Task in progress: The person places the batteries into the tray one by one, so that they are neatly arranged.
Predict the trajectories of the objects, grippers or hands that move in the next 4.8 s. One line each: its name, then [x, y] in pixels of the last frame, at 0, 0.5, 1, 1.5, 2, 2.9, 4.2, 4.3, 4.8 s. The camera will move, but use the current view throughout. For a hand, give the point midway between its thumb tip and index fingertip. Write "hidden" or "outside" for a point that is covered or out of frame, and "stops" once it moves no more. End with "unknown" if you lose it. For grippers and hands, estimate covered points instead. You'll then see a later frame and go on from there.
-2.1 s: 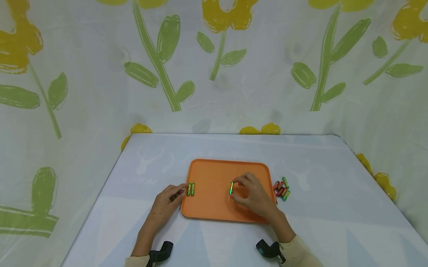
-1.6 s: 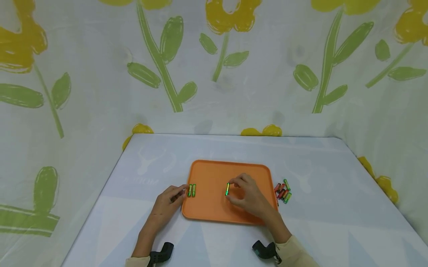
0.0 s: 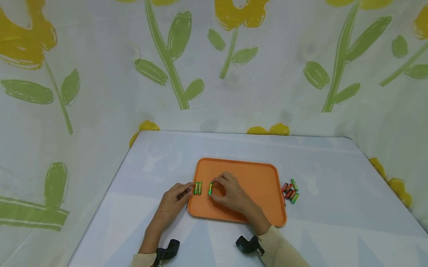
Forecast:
right hand: [208, 192] [204, 191] [203, 190] [211, 191] [230, 193] [263, 197] [292, 199] stops

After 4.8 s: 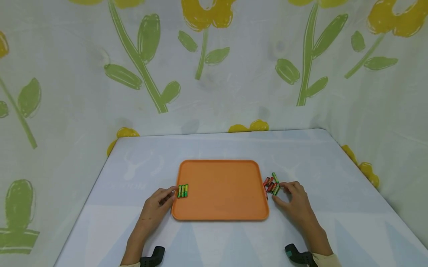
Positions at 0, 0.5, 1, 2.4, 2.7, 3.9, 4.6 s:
green battery: [276, 190] [274, 189] [266, 190] [229, 188] [221, 189] [201, 189] [194, 189]
right hand: [276, 192] [274, 192] [265, 192] [227, 192] [219, 192] [198, 193] [191, 192]

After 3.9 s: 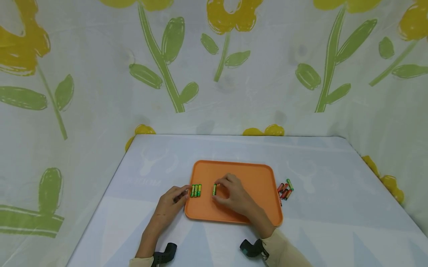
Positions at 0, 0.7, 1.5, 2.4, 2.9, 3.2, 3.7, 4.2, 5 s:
green battery: [215, 190] [208, 189] [204, 189] stops
right hand: [212, 193] [205, 192] [201, 192] [217, 191] [234, 189] [248, 186] [266, 183] [282, 180] [290, 184]

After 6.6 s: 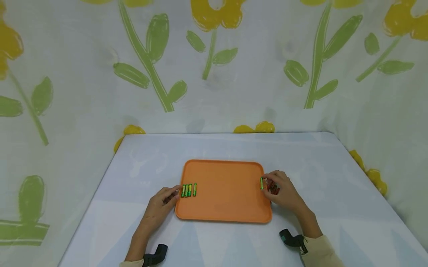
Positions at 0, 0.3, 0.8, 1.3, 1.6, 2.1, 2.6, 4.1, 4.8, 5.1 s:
green battery: [261, 183] [253, 186] [241, 190] [233, 191] [228, 193] [220, 192] [214, 193] [198, 190] stops
right hand: [262, 185] [253, 189] [240, 193] [231, 195] [226, 196] [218, 196] [211, 196] [198, 193] [218, 192] [231, 191]

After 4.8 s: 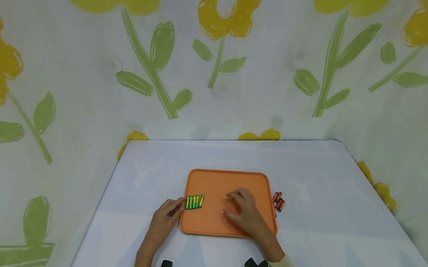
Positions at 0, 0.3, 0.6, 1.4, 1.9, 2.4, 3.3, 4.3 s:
red and black battery: [281, 205] [281, 205] [281, 205] [281, 205] [281, 205] [282, 205] [265, 207] [244, 203]
right hand: [224, 204] [237, 203] [250, 203] [275, 202] [281, 208] [282, 208] [266, 209] [242, 206]

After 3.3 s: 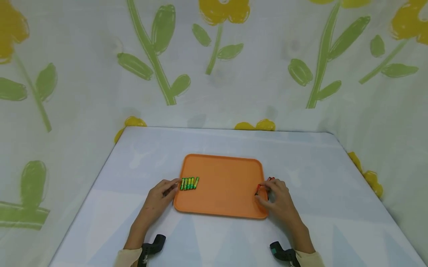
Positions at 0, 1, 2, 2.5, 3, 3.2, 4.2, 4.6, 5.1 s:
red and black battery: [257, 190] [238, 186] [213, 183] [206, 182] [202, 182] stops
right hand: [258, 193] [236, 189] [211, 186] [205, 186] [201, 185] [200, 185] [221, 185] [236, 186] [252, 187]

